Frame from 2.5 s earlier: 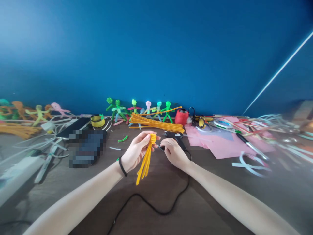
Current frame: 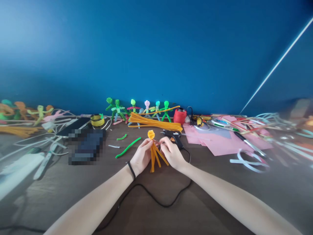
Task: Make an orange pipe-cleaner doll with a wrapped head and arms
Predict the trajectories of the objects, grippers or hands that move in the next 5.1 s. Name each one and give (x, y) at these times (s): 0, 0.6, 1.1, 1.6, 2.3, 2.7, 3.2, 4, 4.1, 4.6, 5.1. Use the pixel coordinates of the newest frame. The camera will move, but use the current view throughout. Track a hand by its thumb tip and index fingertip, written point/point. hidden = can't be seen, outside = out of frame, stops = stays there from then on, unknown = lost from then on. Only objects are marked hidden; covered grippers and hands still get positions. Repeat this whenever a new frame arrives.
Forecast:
orange pipe-cleaner doll: (154, 149) (151, 149) (151, 150) (149, 150) (149, 151) (148, 153) (149, 152) stops

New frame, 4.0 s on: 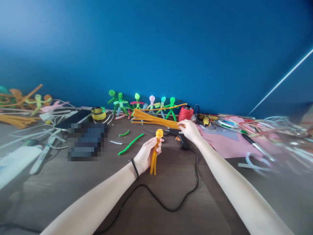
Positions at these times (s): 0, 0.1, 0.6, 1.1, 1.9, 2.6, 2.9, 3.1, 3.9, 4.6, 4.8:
single orange pipe cleaner: hidden hidden (165, 109) (164, 111) (170, 150) (181, 155) (176, 132) (179, 138) (175, 141) (174, 144) (174, 145)
left hand: (159, 138)/(161, 141) (159, 138)/(162, 141) (158, 138)/(161, 140) (160, 138)/(161, 141) (159, 138)/(162, 141) (157, 137)/(159, 139) (157, 138)/(159, 138) (158, 138)/(159, 138) (158, 137)/(160, 139) (159, 138)/(163, 146) (160, 139)/(163, 148)
right hand: (180, 126)/(177, 126) (181, 125)/(178, 125) (186, 117)/(184, 117) (185, 120)/(188, 123) (170, 146)/(167, 146) (168, 143)/(161, 137) (176, 134)/(169, 131) (171, 135)/(171, 140) (175, 140)/(176, 143) (174, 145)/(175, 148) (174, 146)/(175, 148)

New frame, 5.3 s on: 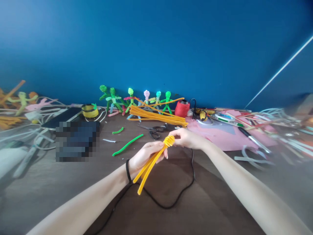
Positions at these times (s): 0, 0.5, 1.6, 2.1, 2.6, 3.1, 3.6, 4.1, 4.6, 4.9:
orange pipe-cleaner doll: (156, 159) (162, 171) (161, 156) (156, 153) (151, 149) (152, 152) (157, 163) (159, 165) (157, 154) (154, 148)
single orange pipe cleaner: (178, 138) (166, 146) (170, 138) (164, 140) (164, 143) (170, 141) (168, 147) (194, 134) (194, 138) (199, 143)
left hand: (165, 144)/(166, 158) (173, 156)/(173, 170) (165, 142)/(169, 149) (160, 140)/(163, 147) (156, 135)/(157, 144) (161, 140)/(160, 149) (169, 151)/(167, 163) (169, 151)/(169, 163) (160, 143)/(161, 147) (157, 137)/(157, 143)
right hand: (170, 143)/(168, 145) (165, 141)/(165, 144) (165, 137)/(163, 140) (164, 141)/(163, 143) (166, 144)/(165, 147) (167, 144)/(166, 147) (167, 146)/(167, 148) (164, 144)/(164, 149) (160, 142)/(161, 147) (160, 141)/(158, 143)

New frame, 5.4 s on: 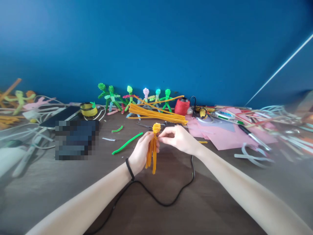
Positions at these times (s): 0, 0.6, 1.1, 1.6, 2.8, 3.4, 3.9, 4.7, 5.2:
single orange pipe cleaner: (201, 142) (162, 136) (163, 137) hidden (197, 137) (200, 143) (201, 143) (205, 146) (203, 145)
left hand: (155, 134)/(157, 138) (155, 131)/(154, 138) (157, 132)/(155, 135) (163, 139)/(160, 143) (158, 139)/(159, 144) (154, 134)/(154, 140) (155, 133)/(154, 138) (161, 139)/(158, 144) (163, 145)/(164, 146)
right hand: (160, 140)/(158, 141) (160, 136)/(162, 139) (162, 138)/(162, 140) (165, 140)/(164, 140) (161, 137)/(160, 138) (160, 140)/(159, 141) (161, 141)/(159, 142) (165, 144)/(165, 146) (164, 140)/(161, 141)

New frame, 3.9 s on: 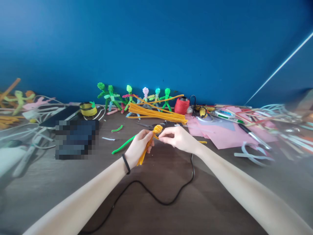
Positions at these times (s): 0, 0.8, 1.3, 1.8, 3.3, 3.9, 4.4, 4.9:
orange pipe-cleaner doll: (149, 142) (153, 147) (156, 148) (157, 148) (156, 149) (155, 157) (153, 151) (151, 143)
single orange pipe cleaner: (201, 142) (205, 145) (202, 144) (200, 142) hidden (192, 130) (191, 130) (191, 137)
left hand: (155, 132)/(153, 137) (161, 138)/(158, 143) (163, 144)/(164, 145) (162, 145)/(162, 147) (162, 144)/(161, 150) (162, 150)/(164, 154) (157, 143)/(158, 145) (154, 137)/(154, 141)
right hand: (160, 140)/(159, 141) (165, 143)/(165, 145) (164, 139)/(161, 140) (160, 139)/(160, 144) (165, 144)/(165, 145) (161, 143)/(163, 148) (158, 138)/(160, 143) (157, 139)/(155, 141)

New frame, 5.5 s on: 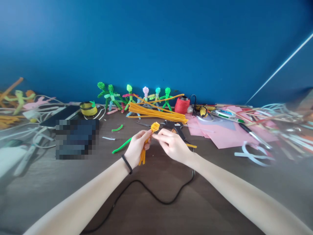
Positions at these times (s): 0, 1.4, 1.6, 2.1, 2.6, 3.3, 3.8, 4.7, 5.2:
orange pipe-cleaner doll: (149, 140) (154, 143) (158, 146) (159, 148) (154, 148) (150, 140) (149, 140) (153, 143) (159, 147)
single orange pipe cleaner: (189, 146) hidden hidden (161, 141) (191, 137) (188, 135) (190, 138) (170, 138) (161, 138)
left hand: (153, 132)/(151, 136) (161, 138)/(158, 137) (164, 143)/(158, 143) (168, 145)/(161, 142) (163, 140)/(163, 144) (155, 134)/(157, 134) (157, 133)/(155, 137) (160, 137)/(158, 140) (165, 144)/(163, 146)
right hand: (159, 139)/(149, 137) (163, 137)/(162, 137) (163, 139)/(161, 139) (161, 137)/(161, 140) (159, 137)/(159, 141) (157, 139)/(154, 140) (158, 139)/(156, 139) (164, 138)/(163, 140) (163, 134)/(162, 137)

